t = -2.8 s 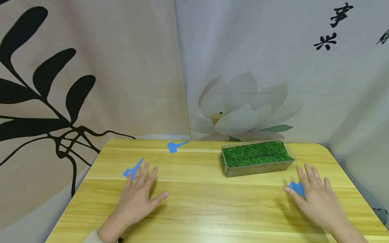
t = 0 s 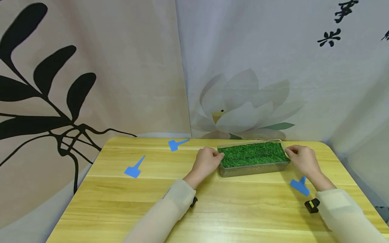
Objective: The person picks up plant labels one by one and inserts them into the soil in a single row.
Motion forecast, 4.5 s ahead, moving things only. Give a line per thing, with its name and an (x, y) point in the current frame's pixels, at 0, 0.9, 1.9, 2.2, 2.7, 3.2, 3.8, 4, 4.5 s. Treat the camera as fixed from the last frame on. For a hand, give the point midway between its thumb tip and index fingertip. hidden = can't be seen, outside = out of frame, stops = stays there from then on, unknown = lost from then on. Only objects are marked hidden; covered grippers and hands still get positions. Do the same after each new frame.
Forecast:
clear tray of green artificial grass: (253, 158) (249, 160) (242, 167) (240, 169) (237, 173) (234, 176) (232, 182) (231, 183) (231, 187)
left hand: (217, 158) (211, 159) (201, 165) (199, 168) (196, 172) (193, 176) (189, 180) (188, 181) (186, 184)
right hand: (282, 150) (279, 153) (273, 161) (272, 164) (270, 168) (268, 172) (267, 178) (267, 180) (267, 186)

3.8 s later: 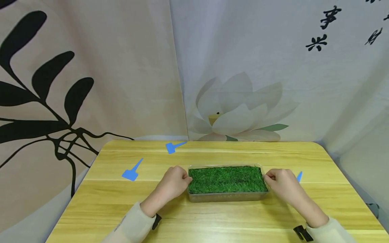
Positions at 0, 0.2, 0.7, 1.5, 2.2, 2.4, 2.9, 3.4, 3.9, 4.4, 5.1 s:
clear tray of green artificial grass: (227, 183) (226, 184) (226, 188) (223, 195) (222, 200) stops
blue T-shaped plant label: (299, 178) (299, 178) (299, 178) (299, 178) (299, 178) (299, 178) (299, 178) (299, 178) (299, 178) (293, 185) (293, 183)
left hand: (185, 182) (184, 183) (182, 185) (178, 193) (177, 200) stops
right hand: (261, 179) (261, 181) (262, 187) (263, 197) (262, 201) (261, 201) (261, 197) (273, 184) (280, 181) (289, 185) (286, 181)

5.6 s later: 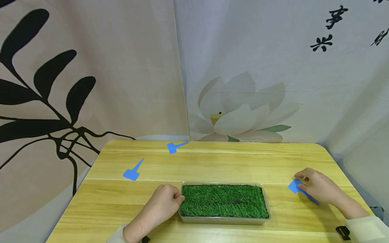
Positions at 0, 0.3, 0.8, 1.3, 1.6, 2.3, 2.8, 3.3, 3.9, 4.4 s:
blue T-shaped plant label: (298, 188) (297, 187) (301, 188) (303, 189) (304, 189) (309, 189) (305, 182) (301, 174) (295, 169) (289, 174)
right hand: (293, 182) (292, 187) (294, 186) (297, 186) (298, 186) (305, 184) (304, 178) (303, 171) (300, 167) (294, 174)

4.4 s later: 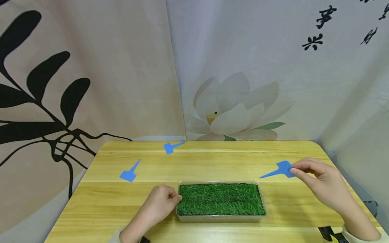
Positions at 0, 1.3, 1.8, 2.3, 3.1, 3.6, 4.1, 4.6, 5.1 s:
blue T-shaped plant label: (283, 170) (256, 186) (253, 189) (253, 190) (248, 191) (245, 193) (242, 194) stops
right hand: (288, 171) (261, 185) (258, 188) (256, 189) (249, 189) (244, 190) (241, 192) (242, 194) (243, 189)

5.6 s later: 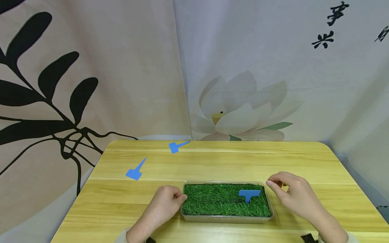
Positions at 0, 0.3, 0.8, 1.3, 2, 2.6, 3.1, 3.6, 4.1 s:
left hand: (181, 201) (181, 202) (181, 202) (181, 202) (178, 198) (154, 173) (140, 172) stops
right hand: (264, 184) (267, 191) (266, 198) stops

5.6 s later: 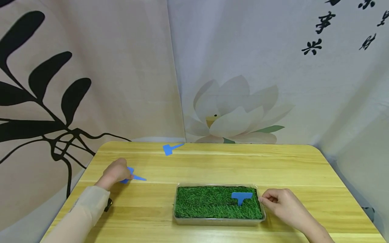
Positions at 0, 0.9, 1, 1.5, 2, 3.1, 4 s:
blue T-shaped plant label: (129, 175) (129, 167) (131, 165) (142, 160) (158, 159) (190, 183) (199, 191)
left hand: (127, 174) (124, 164) (125, 163) (135, 159) (150, 161) (183, 184) (194, 191)

